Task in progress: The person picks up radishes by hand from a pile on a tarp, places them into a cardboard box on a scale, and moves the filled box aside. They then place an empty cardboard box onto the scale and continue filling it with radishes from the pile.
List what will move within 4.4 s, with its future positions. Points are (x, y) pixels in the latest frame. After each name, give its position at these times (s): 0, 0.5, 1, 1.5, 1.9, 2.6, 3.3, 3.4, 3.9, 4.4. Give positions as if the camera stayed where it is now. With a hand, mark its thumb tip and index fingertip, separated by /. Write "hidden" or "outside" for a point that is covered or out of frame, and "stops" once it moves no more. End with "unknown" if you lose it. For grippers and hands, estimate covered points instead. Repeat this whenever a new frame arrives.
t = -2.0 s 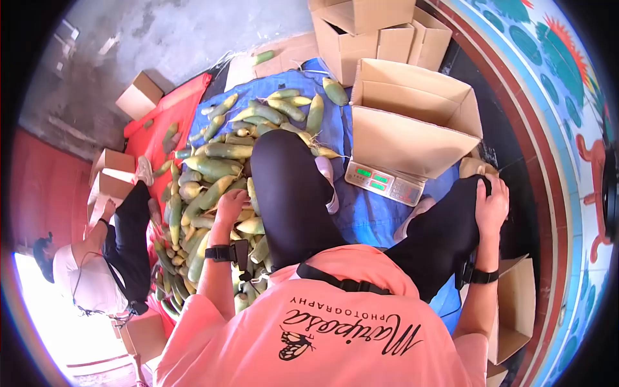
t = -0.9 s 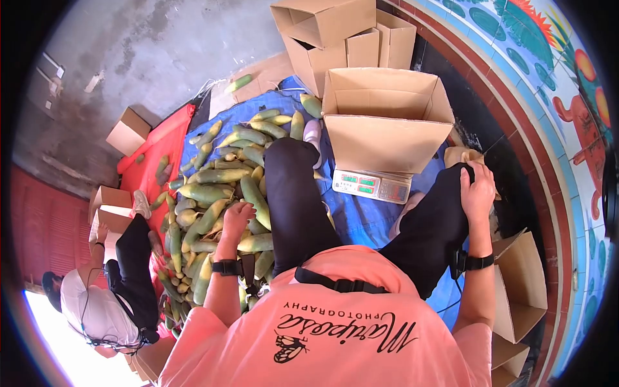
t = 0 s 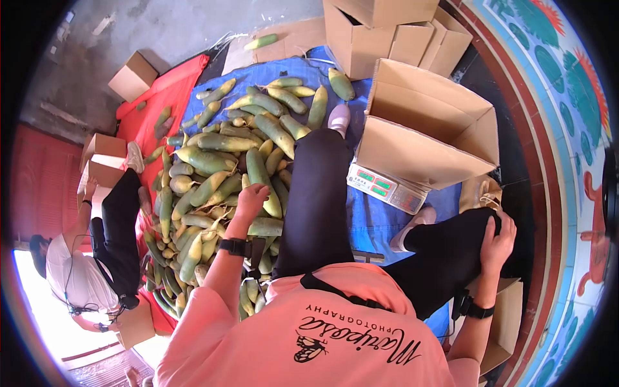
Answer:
large thick green radish: (262, 181) (262, 177) (261, 170) (261, 175) (245, 169) (250, 174) (366, 191) (388, 191) (462, 109) (410, 122)
left hand: (266, 188)/(267, 189) (265, 185)/(251, 176) (265, 170)/(243, 160) (263, 172)/(240, 158) (249, 171)/(221, 159) (241, 165)/(219, 166) (325, 144)/(331, 132) (358, 147)/(360, 130) (393, 116)/(379, 91) (381, 137)/(372, 129)
right hand: (494, 219)/(501, 211) (493, 216)/(498, 209) (492, 216)/(497, 208) (492, 213)/(496, 205) (492, 214)/(497, 206) (495, 224)/(502, 216) (428, 258)/(415, 229) (434, 276)/(412, 240) (489, 184)/(493, 160) (438, 138)/(444, 124)

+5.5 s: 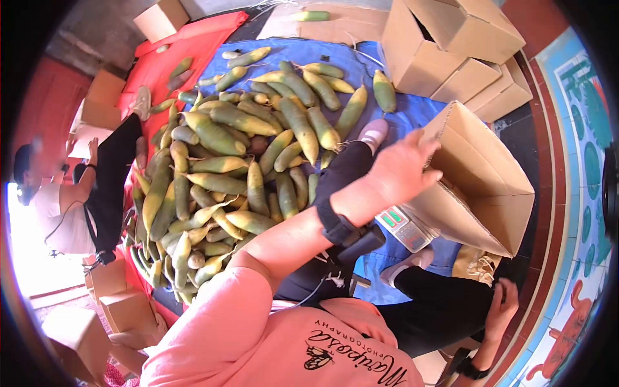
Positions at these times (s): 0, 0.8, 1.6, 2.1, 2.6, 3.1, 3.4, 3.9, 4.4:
short green radish with yellow tip: (256, 189) (256, 189) (259, 195) (261, 195) (247, 202) (386, 236) (475, 250) (478, 188) (452, 177)
left hand: (435, 175)/(434, 146) (239, 200)/(236, 196) (264, 178)/(259, 163) (269, 190)/(263, 173) (244, 202)/(238, 186) (353, 232)/(358, 196) (450, 228)/(455, 184) (421, 215)/(436, 180) (428, 210)/(440, 174)
right hand: (497, 288)/(499, 283) (487, 300)/(491, 294) (487, 298)/(491, 290) (487, 297)/(490, 290) (487, 300)/(491, 293) (475, 316)/(489, 262) (510, 291)/(506, 261) (489, 190)/(494, 182) (504, 194)/(503, 187)

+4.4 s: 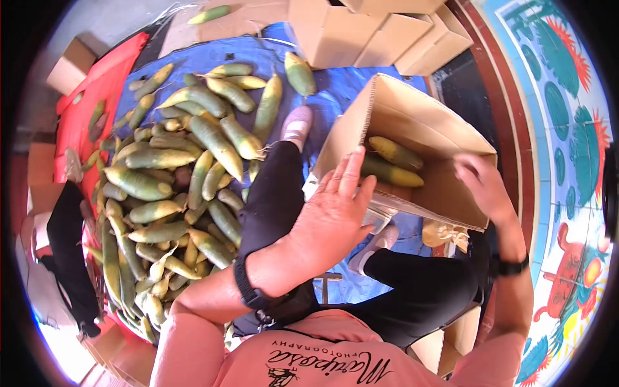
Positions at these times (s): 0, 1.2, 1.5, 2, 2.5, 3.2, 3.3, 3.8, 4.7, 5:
plump green radish with pale tip: (210, 248) (216, 250) (215, 247) (186, 243) (371, 287) (430, 179) (415, 175) (396, 189) hidden hidden
left hand: (366, 225)/(372, 180) (214, 252)/(210, 244) (218, 242)/(195, 248) (190, 261)/(174, 225) (369, 316)/(355, 239) (361, 232)/(374, 187) (363, 233)/(373, 186) (370, 226)/(373, 180) (341, 226)/(345, 201) (338, 253)/(345, 234)
right hand: (461, 172)/(458, 163) (460, 282)/(463, 274) (459, 281)/(462, 275) (444, 288)/(447, 279) (380, 332)/(389, 282) (442, 189)/(446, 172) (430, 185)/(432, 168) (482, 209)/(480, 201) (464, 291)/(469, 285) (465, 298)/(470, 293)

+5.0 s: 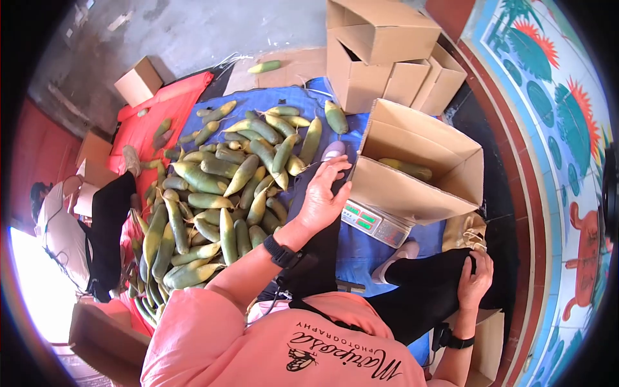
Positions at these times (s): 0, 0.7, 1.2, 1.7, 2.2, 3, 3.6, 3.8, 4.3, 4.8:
empty open cardboard box: (484, 343) (484, 354) (478, 351) (460, 376) (451, 383) (461, 358) (461, 370) (459, 367) (466, 361) (466, 361)
left hand: (347, 183)/(350, 164) (337, 185)/(345, 173) (345, 183)/(352, 170) (351, 184)/(359, 173) (345, 183)/(353, 172) (347, 182)/(355, 173) (350, 185)/(358, 177) (348, 186)/(355, 178) (349, 189)/(356, 179) (269, 159)/(274, 154)
right hand: (470, 261)/(474, 253) (460, 320)/(478, 317) (471, 322)/(472, 327) outside (442, 384)/outside (439, 367)/(442, 368) outside outside (491, 308)/(499, 302) (474, 270)/(485, 260)

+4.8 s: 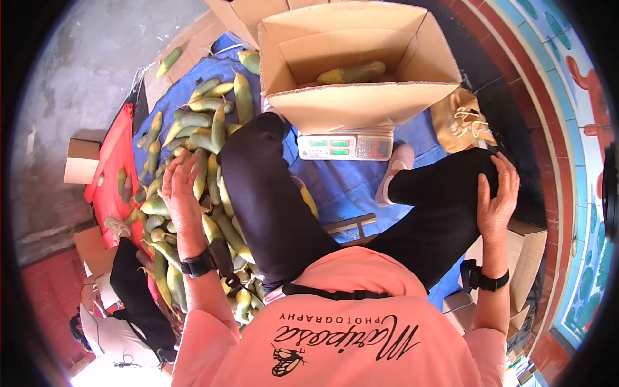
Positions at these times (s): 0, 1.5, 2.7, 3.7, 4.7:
long blunt green radish: hidden (247, 228) (202, 58) (363, 93) (363, 93)
left hand: (179, 168)/(182, 157) (270, 255)/(277, 233) (113, 98)/(139, 94) (331, 23)/(325, 30) (231, 244)/(208, 235)
right hand: (485, 174)/(495, 157) (482, 166)/(489, 148) (473, 169)/(486, 147) stops

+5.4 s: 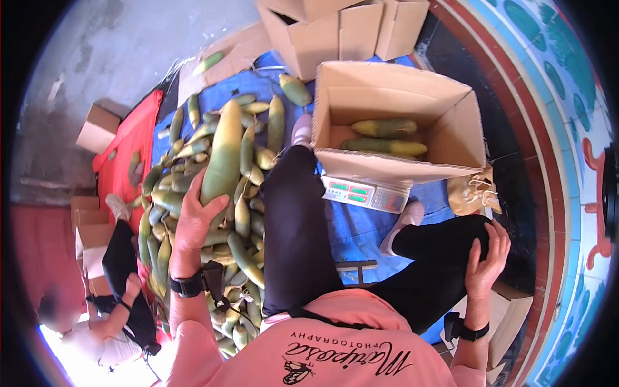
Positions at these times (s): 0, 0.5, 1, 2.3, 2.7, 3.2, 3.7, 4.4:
tapered green and yellow radish: (223, 155) (387, 127) (397, 148) (397, 148) (397, 148) (397, 148) (397, 148) hidden
long curved green radish: hidden hidden hidden (267, 257) (214, 207) (333, 38) (427, 112) (411, 131)
left hand: (229, 199)/(216, 172) (396, 130)/(392, 108) (372, 90)/(377, 78) (272, 246)/(258, 229) (190, 225)/(170, 209) (200, 52)/(198, 45) (398, 91)/(370, 78) (371, 118)/(371, 112)
right hand: (481, 241)/(489, 225) (482, 243)/(493, 225) (483, 241)/(492, 224) (480, 239)/(488, 223) (481, 240)/(489, 224) (483, 244)/(493, 228) (485, 248)/(498, 232) (486, 249)/(498, 234)

